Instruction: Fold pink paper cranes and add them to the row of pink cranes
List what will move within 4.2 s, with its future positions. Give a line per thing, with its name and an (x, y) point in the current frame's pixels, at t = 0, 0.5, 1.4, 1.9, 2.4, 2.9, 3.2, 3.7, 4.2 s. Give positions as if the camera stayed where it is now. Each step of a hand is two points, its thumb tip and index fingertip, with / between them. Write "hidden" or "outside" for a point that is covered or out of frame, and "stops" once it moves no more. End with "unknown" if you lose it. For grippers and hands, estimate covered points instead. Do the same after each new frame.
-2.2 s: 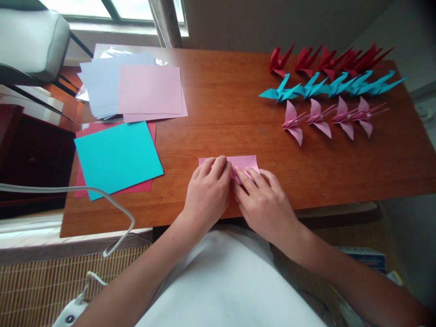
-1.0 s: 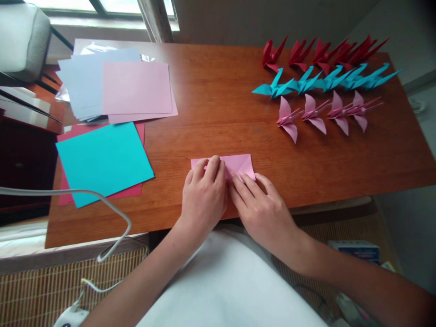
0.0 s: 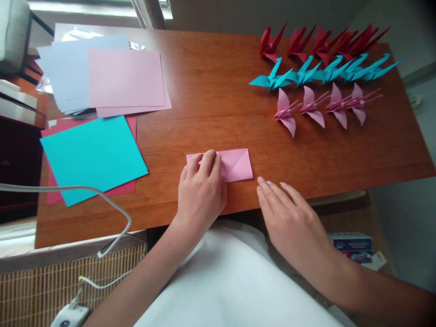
left hand: (219, 176)/(221, 157) (219, 176)/(221, 158) (221, 176)/(222, 159) (221, 178)/(222, 159) (216, 178)/(219, 157) (203, 183)/(220, 159) (189, 185)/(220, 163) (212, 206)/(215, 183) (228, 215)/(221, 183)
right hand: (269, 207)/(258, 186) (243, 198)/(232, 177) (235, 184)/(222, 168) (231, 175)/(223, 161) (231, 176)/(223, 160) (233, 177)/(223, 160) (234, 176)/(223, 160) (232, 182)/(225, 165) (235, 198)/(225, 181)

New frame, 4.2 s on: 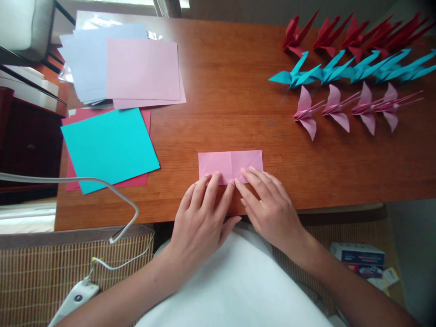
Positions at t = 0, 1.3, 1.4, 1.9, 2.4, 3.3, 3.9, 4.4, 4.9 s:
creased pink origami paper: (231, 167) (231, 167) (231, 167) (231, 168) (231, 168) (239, 171) (235, 184) (238, 169) (237, 162)
left hand: (237, 216)/(232, 183) (225, 220)/(220, 183) (228, 220)/(223, 183) (225, 216)/(222, 185) (239, 203)/(238, 173) (227, 204)/(234, 189) (177, 188)/(186, 196) (221, 187)/(233, 174) (219, 180)/(228, 156)
right hand: (245, 199)/(236, 181) (243, 201)/(229, 185) (241, 202)/(230, 184) (269, 199)/(266, 178) (245, 185)/(239, 168) (262, 168)/(259, 156) (253, 203)/(242, 202) (250, 179)/(248, 158) (260, 161)/(261, 142)

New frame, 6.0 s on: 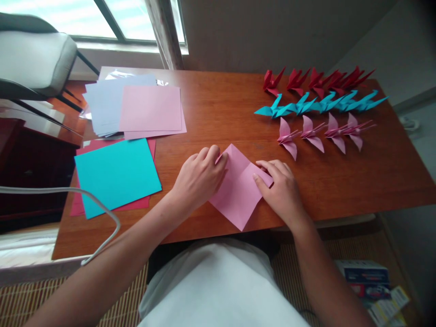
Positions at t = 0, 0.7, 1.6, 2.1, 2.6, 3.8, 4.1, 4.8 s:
left hand: (225, 170)/(224, 159) (225, 171)/(224, 150) (227, 170)/(225, 149) (225, 169)/(226, 148) (226, 169)/(225, 150) (227, 194)/(234, 184) (230, 193)/(235, 177) (232, 193)/(235, 176)
right hand: (256, 176)/(256, 164) (257, 171)/(257, 161) (251, 190)/(238, 181) (248, 192)/(235, 185) (247, 192)/(234, 185) (246, 192)/(235, 186) (245, 195)/(235, 185) (230, 149)/(229, 149)

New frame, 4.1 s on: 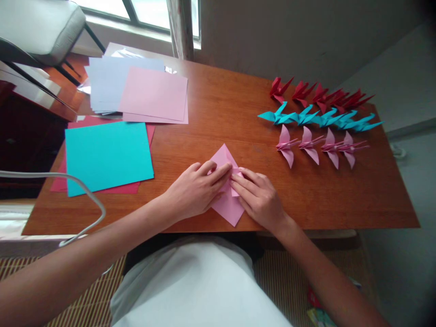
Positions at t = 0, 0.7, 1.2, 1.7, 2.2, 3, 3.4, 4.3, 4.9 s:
right hand: (237, 195)/(229, 184) (229, 147)/(228, 147) (227, 146)/(229, 146) (228, 146)/(230, 147) (237, 168)/(239, 164) (224, 138)/(230, 142) (232, 158)/(241, 157) (224, 139)/(236, 145) (237, 163)/(246, 164)

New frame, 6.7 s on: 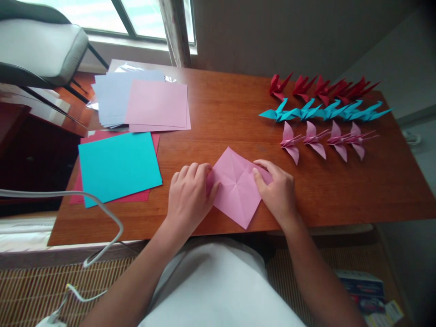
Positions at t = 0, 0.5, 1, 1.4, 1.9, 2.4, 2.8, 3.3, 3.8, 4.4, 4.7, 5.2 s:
left hand: (216, 181)/(210, 170) (218, 175)/(216, 163) (214, 182)/(217, 164) (228, 194)/(226, 167) (238, 199)/(234, 168) (239, 204)/(233, 172) (238, 207)/(235, 175) stops
right hand: (257, 170)/(252, 163) (234, 178)/(229, 169) (235, 180)/(229, 167) (236, 177)/(231, 159) (237, 168)/(231, 155) (240, 171)/(230, 154) (242, 173)/(231, 155) (241, 172)/(231, 156) (240, 171)/(231, 156) (237, 167)/(233, 151) (237, 166)/(234, 150) (234, 163)/(233, 154)

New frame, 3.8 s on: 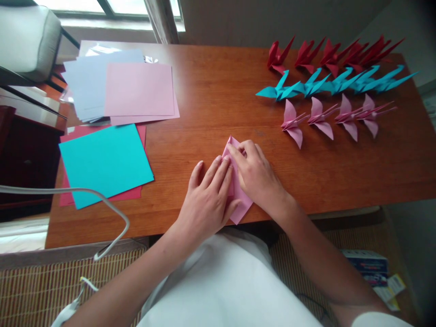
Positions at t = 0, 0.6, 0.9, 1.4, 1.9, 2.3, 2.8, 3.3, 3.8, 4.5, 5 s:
left hand: (238, 197)/(235, 166) (238, 197)/(235, 166) (239, 197)/(234, 166) (240, 198)/(233, 166) (243, 201)/(232, 165) (246, 203)/(233, 165) (246, 203)/(233, 166) (247, 203)/(233, 165) (248, 205)/(232, 166) (245, 204)/(232, 166) (245, 203)/(233, 165)
right hand: (237, 160)/(226, 144) (233, 156)/(228, 139) (233, 155)/(229, 138) (230, 152)/(229, 141) (224, 151)/(231, 143) (230, 135)/(237, 131) (231, 128)/(237, 135) (224, 150)/(231, 133) (221, 155)/(216, 132) (220, 161)/(208, 133) (226, 137)/(225, 118)

